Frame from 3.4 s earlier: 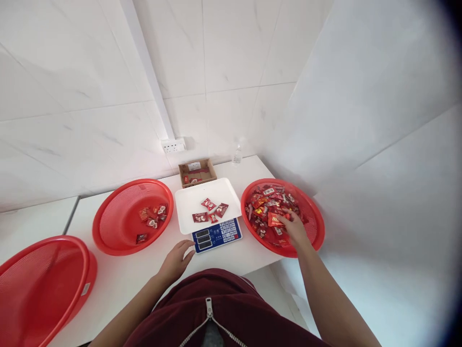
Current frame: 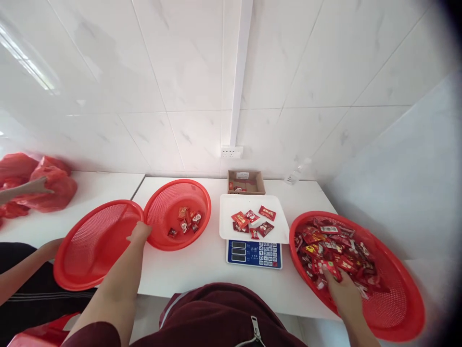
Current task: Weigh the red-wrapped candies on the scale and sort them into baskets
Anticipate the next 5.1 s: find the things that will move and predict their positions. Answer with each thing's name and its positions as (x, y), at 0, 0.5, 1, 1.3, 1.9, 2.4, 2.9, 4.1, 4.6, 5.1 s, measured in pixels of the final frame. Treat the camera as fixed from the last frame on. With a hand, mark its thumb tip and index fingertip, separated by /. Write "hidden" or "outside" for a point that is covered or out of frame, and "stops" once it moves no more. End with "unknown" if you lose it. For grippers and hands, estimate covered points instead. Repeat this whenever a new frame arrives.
red plastic basket: (178, 214) (147, 274) (108, 258) stops
red plastic basket: (99, 244) (138, 198) (180, 198) (188, 205) (188, 211) stops
orange-red candy packet: (240, 220) (240, 220) (240, 220) (240, 220) (244, 220) (209, 213) (177, 207) stops
handful of red-wrapped candies: (250, 223) (250, 223) (250, 223) (250, 223) (252, 220) (210, 214) (200, 219) stops
dark red candy packet: (265, 228) (265, 228) (265, 228) (265, 228) (265, 228) (265, 228) hidden (254, 245) (246, 286) (246, 286)
red candy packet: (267, 213) (267, 213) (267, 213) (267, 213) (267, 213) (267, 213) (261, 213) (253, 221) (255, 216) (197, 221)
left hand: (152, 224)/(141, 222) (130, 229)/(140, 219) (150, 223)/(161, 219) (169, 225)/(174, 220) (192, 248)/(195, 242) (182, 245)/(181, 231) (189, 249)/(189, 237) (188, 250)/(189, 238) (189, 249)/(190, 237) (196, 248)/(195, 231)

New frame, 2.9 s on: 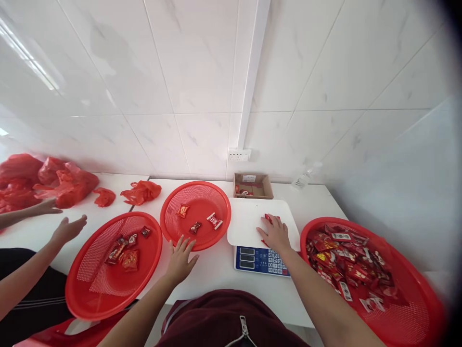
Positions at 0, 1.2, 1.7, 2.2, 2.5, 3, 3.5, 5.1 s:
dark red candy packet: hidden (266, 254) (262, 301) (262, 301) (262, 302) (236, 262) hidden hidden
red candy packet: (269, 218) (260, 226) (263, 222) (204, 225) stops
left hand: (196, 255)/(195, 242) (195, 256)/(195, 243) (196, 255)/(196, 242) (203, 255)/(202, 236) (214, 254)/(214, 236) (208, 255)/(207, 240) (209, 248)/(206, 237) (241, 243)/(252, 256)
right hand: (259, 227)/(261, 219) (265, 223)/(261, 223) (267, 219)/(266, 216) (250, 271)/(244, 263) (261, 308)/(258, 303) (246, 258)/(247, 241) unknown

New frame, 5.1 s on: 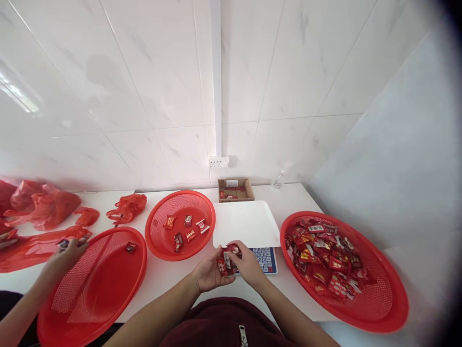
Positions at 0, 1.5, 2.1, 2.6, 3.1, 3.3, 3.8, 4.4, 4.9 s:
bunch of red and white candies: (228, 259) (255, 244) (240, 226) stops
red candy packets: hidden hidden hidden hidden (317, 245) (276, 230) (259, 236) stops
left hand: (223, 245)/(233, 256) (176, 228)/(173, 224) (234, 236)/(232, 221) (180, 248)/(187, 235) (185, 251)/(185, 234) (195, 249)/(195, 232) (192, 255)/(192, 237) (199, 260)/(200, 242) (211, 269)/(213, 256)
right hand: (227, 252)/(226, 250) (249, 244)/(254, 235) (301, 258)/(309, 248) unknown

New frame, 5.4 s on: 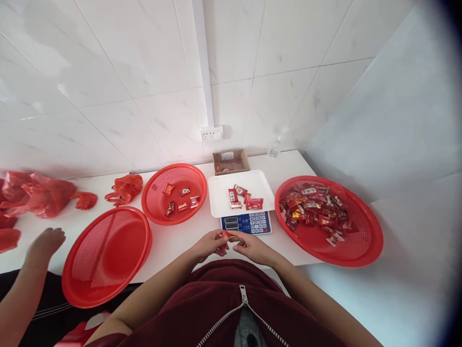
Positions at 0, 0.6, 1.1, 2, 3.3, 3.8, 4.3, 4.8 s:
red plastic basket: (107, 256) (107, 256) (107, 256) (107, 256) (157, 249) (163, 242) stops
red candy packets: (254, 203) (254, 203) (248, 203) (250, 202) (250, 202) (250, 202) (250, 200) (246, 195)
small orange candy: (226, 235) (221, 199) (221, 199) (221, 199) (221, 199) (221, 199) (225, 196) hidden
left hand: (231, 236)/(229, 240) (232, 224)/(226, 217) (210, 240)/(208, 235) (179, 227)/(178, 218) (200, 231)/(195, 214) (205, 206)/(199, 194) (252, 209)/(243, 189) (252, 199)/(246, 188)
right hand: (235, 248)/(225, 232) (261, 225)/(258, 216) (249, 205)/(247, 194) (286, 216)/(286, 211) (288, 222)/(285, 219) (284, 221)/(284, 213) (291, 226)/(288, 222) (291, 226)/(286, 224)

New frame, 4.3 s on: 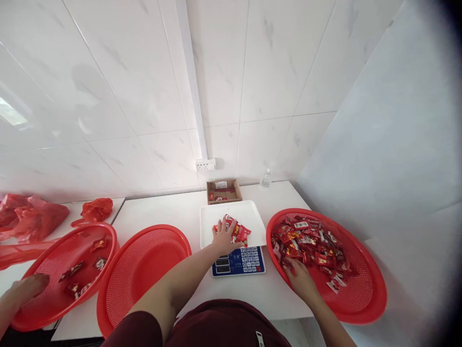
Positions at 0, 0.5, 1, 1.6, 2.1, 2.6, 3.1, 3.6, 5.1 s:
red plastic basket: (144, 280) (144, 280) (144, 280) (146, 280) (146, 253) (145, 246) stops
bunch of red and white candies: (232, 228) (236, 225) (212, 222) (168, 242) stops
red candy packets: (242, 232) (238, 226) (213, 222) hidden hidden hidden hidden hidden hidden
small orange candy: (216, 227) hidden hidden (155, 235) stops
left hand: (243, 244)/(234, 220) (243, 232)/(238, 220) (214, 226)/(214, 214) (189, 292)/(186, 262) (181, 261)/(181, 246) (190, 262)/(192, 251) (209, 269)/(208, 258) (220, 274)/(219, 260) (195, 264)/(198, 255)
right hand: (285, 265)/(283, 260) (285, 266)/(281, 262) (287, 267)/(282, 263) (226, 239)/(221, 235) (244, 227)/(244, 216) (303, 247)/(313, 241) (313, 272)/(310, 258) (311, 275)/(307, 265) (251, 217)/(256, 220)

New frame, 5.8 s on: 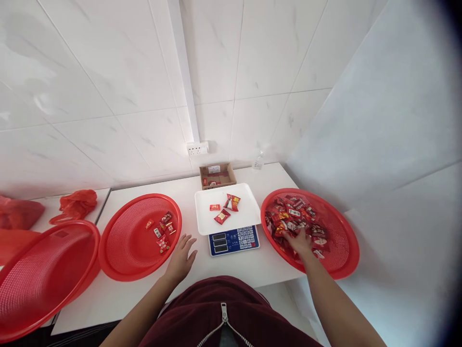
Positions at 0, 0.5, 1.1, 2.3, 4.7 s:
red-wrapped candies: hidden (296, 243) (265, 214) (232, 219) (232, 219)
left hand: (194, 250)/(197, 240) (197, 247)/(200, 239) (196, 248)/(199, 240) (196, 247)/(200, 239) (176, 248)/(177, 237)

